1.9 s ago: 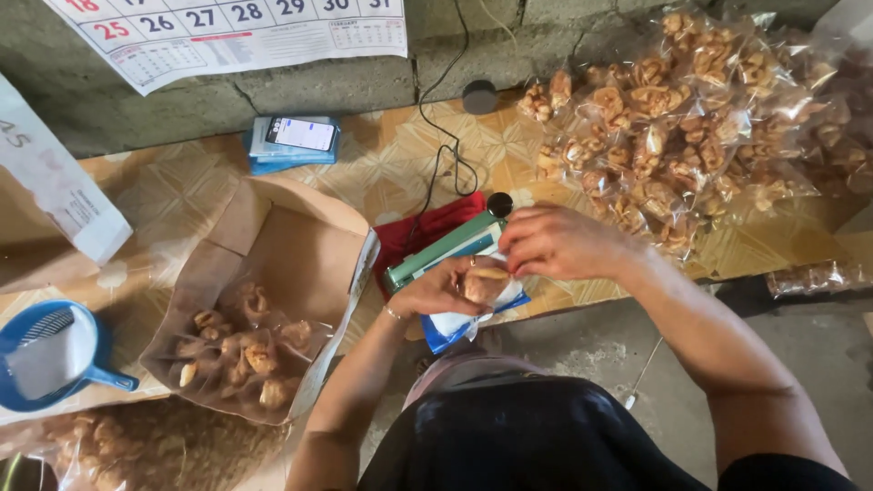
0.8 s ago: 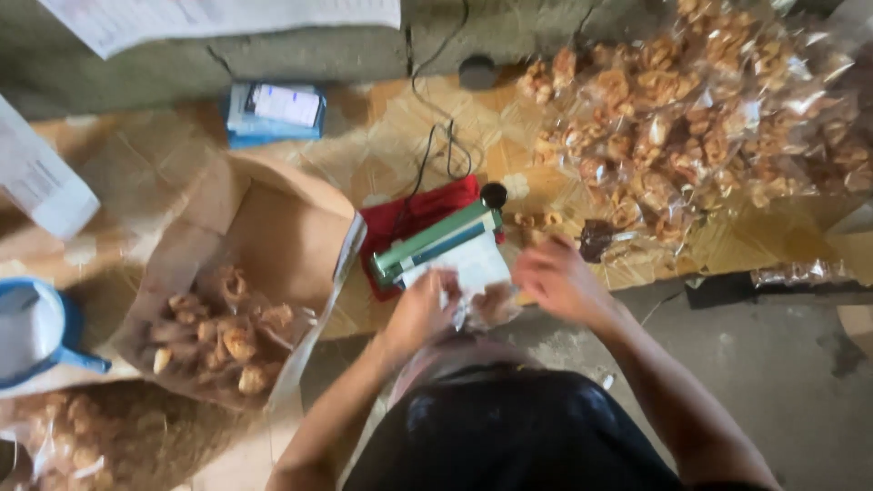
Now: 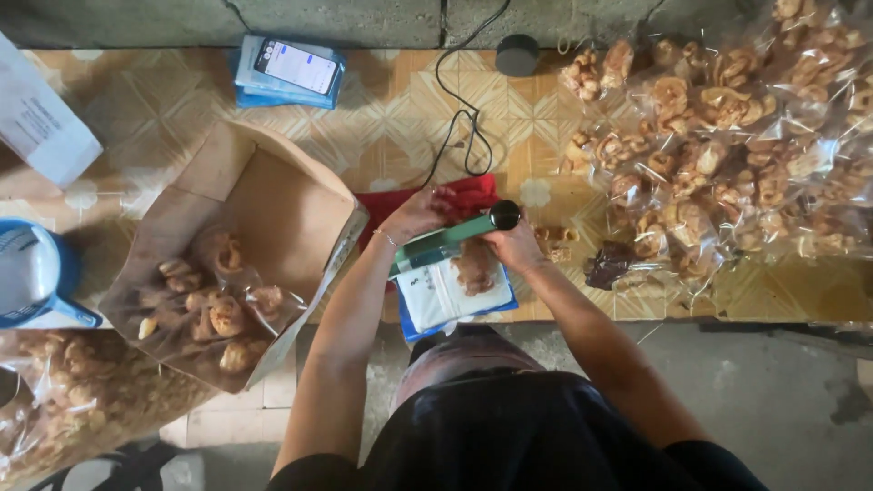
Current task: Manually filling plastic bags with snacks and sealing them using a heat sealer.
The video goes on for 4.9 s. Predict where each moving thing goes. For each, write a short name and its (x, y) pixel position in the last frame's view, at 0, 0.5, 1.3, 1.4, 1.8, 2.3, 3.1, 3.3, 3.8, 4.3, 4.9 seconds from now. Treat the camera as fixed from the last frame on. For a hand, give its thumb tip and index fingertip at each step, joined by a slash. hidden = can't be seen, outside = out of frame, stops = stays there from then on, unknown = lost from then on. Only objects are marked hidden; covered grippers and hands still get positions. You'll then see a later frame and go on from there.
green heat sealer: (447, 243) (450, 246) (434, 245) (435, 247) (436, 259) stops
small clear bag of snacks: (475, 267) (476, 270) (476, 270) (476, 270) (476, 270) (528, 262) hidden hidden hidden hidden hidden
small clear bag of snacks: (267, 301) (267, 301) (274, 311) (276, 310) (264, 295) (373, 311) (479, 295) (468, 290) (466, 295) (466, 287) (488, 327)
left hand: (463, 223)/(458, 191) (450, 233)/(451, 201) (296, 304)/(297, 288) (298, 298)/(298, 283) (260, 290)/(267, 282) (350, 262)/(360, 257) (486, 333)/(493, 286) (494, 323)/(487, 270) (476, 333)/(478, 257) (457, 318)/(466, 282) (469, 339)/(452, 341)
right hand: (478, 235)/(473, 236) (473, 198)/(461, 192) (494, 192)/(488, 190) (496, 191)/(490, 188) (529, 188)/(524, 176) (519, 271)/(534, 250) (505, 262)/(508, 242) (469, 298)/(480, 288) (479, 295)/(481, 289) (492, 284)/(496, 286) (515, 329)/(518, 331)

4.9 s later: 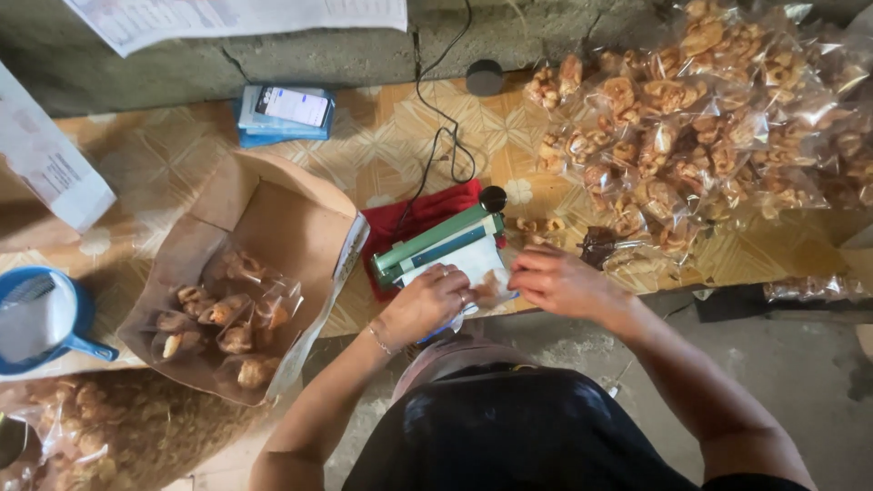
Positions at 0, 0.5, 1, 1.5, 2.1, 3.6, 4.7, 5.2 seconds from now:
small clear bag of snacks: (488, 288) (494, 297) (469, 280) (472, 269) (471, 265) hidden hidden hidden
small clear bag of snacks: (250, 371) (250, 371) (250, 371) (250, 371) (250, 371) (374, 260) (462, 258) (461, 262)
left hand: (473, 298)/(457, 305) (474, 309)/(470, 311) (442, 262)/(438, 251) (447, 212)/(453, 212) (451, 226)/(436, 197) (349, 231)/(348, 227) (473, 299)/(478, 229) (449, 275)/(441, 279)
right hand: (514, 288)/(516, 290) (517, 286)/(515, 284) (475, 251)/(474, 251) (488, 224)/(481, 222) (480, 203)/(474, 198) (510, 254)/(523, 235) (482, 264)/(485, 259) (482, 258)/(487, 261)

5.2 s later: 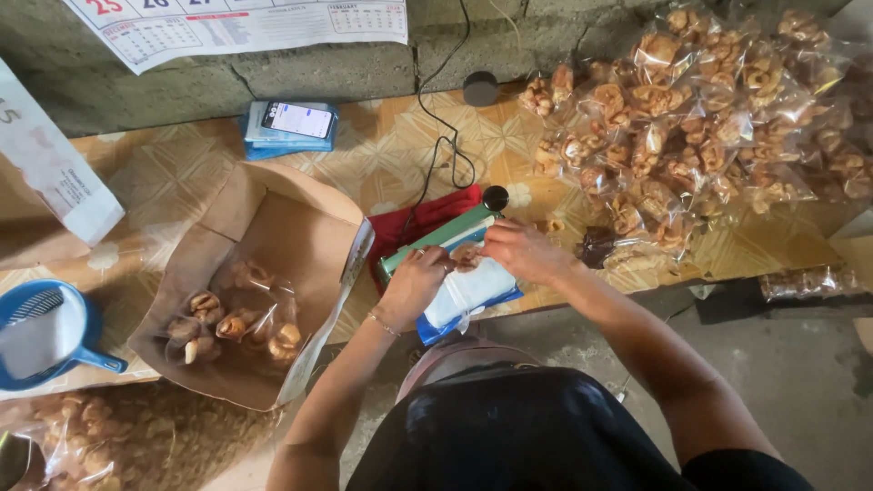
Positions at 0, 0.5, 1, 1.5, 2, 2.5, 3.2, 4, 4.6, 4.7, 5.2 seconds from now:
green heat sealer: (439, 241) (439, 241) (448, 232) (455, 226) (451, 236) (442, 248) stops
small clear bag of snacks: (465, 258) (480, 292) (474, 267) (474, 259) (474, 259) (474, 259) (468, 253) hidden hidden hidden hidden
small clear bag of snacks: (284, 341) (284, 341) (284, 341) (284, 341) (284, 341) (277, 349) (280, 337) (451, 249) (488, 259) (484, 260) (470, 263)
left hand: (454, 271)/(446, 276) (454, 280)/(449, 261) (442, 233)/(433, 212) (459, 207)/(462, 199) (441, 231)/(434, 212) (289, 322)/(289, 308) (285, 311)/(279, 311) (450, 198)/(455, 199) (493, 294)/(496, 249) (487, 292)/(493, 251) (462, 276)/(459, 268)
right hand: (485, 254)/(491, 257) (487, 265)/(486, 265) (472, 246)/(474, 247) (479, 167)/(469, 158) (477, 197)/(471, 194) (478, 199)/(474, 205) (461, 269)/(479, 244) (463, 248)/(467, 232) (506, 275)/(492, 260) (519, 272)/(499, 246) (496, 253)/(502, 256)

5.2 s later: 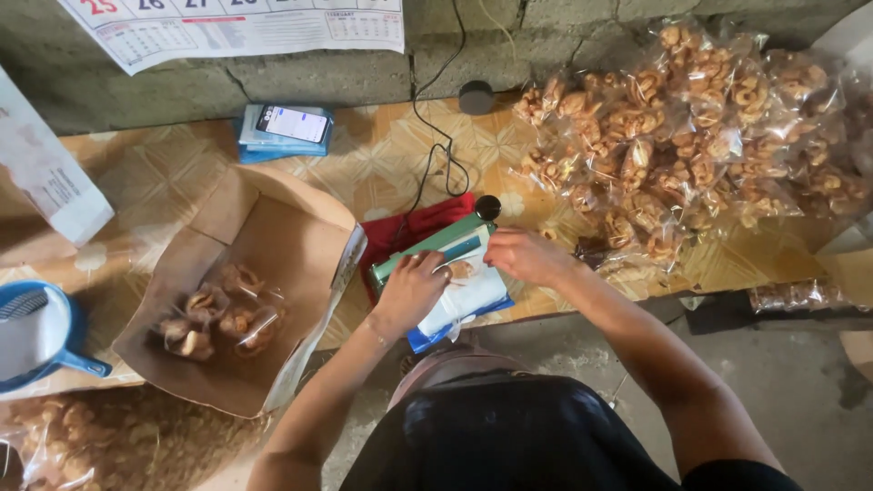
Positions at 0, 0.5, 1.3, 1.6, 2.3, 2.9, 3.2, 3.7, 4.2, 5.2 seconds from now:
small clear bag of snacks: (237, 322) (237, 322) (237, 322) (237, 322) (237, 322) (242, 313) (252, 308) (280, 280) (451, 272) (467, 278)
left hand: (452, 284)/(449, 276) (454, 296)/(444, 303) (438, 260)/(440, 251) (435, 228)/(445, 221) (444, 234)/(437, 214) (271, 322)/(270, 300) (256, 308)/(252, 309) (259, 239)/(262, 243) (466, 218)/(470, 235) (463, 321)/(482, 271)
right hand: (486, 262)/(493, 265) (482, 275)/(486, 281) (471, 256)/(464, 256) (468, 246)/(461, 247) (472, 206)/(462, 199) (470, 199)/(463, 197) (473, 187)/(471, 179) (444, 292)/(462, 266) (459, 265)/(466, 234) (497, 274)/(491, 264)

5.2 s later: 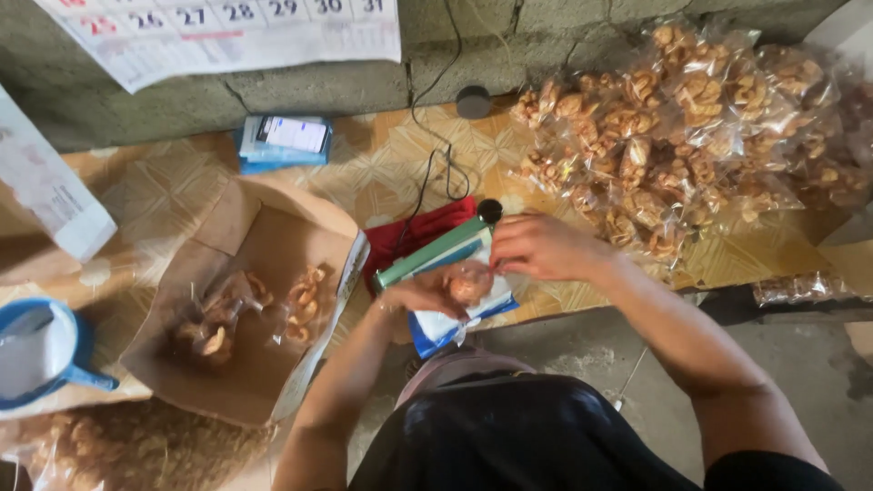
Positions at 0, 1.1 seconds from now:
small clear bag of snacks: (468, 284) (438, 282)
left hand: (466, 326)/(483, 276) (447, 301)/(438, 305)
right hand: (497, 278)/(491, 268) (454, 292)/(457, 292)

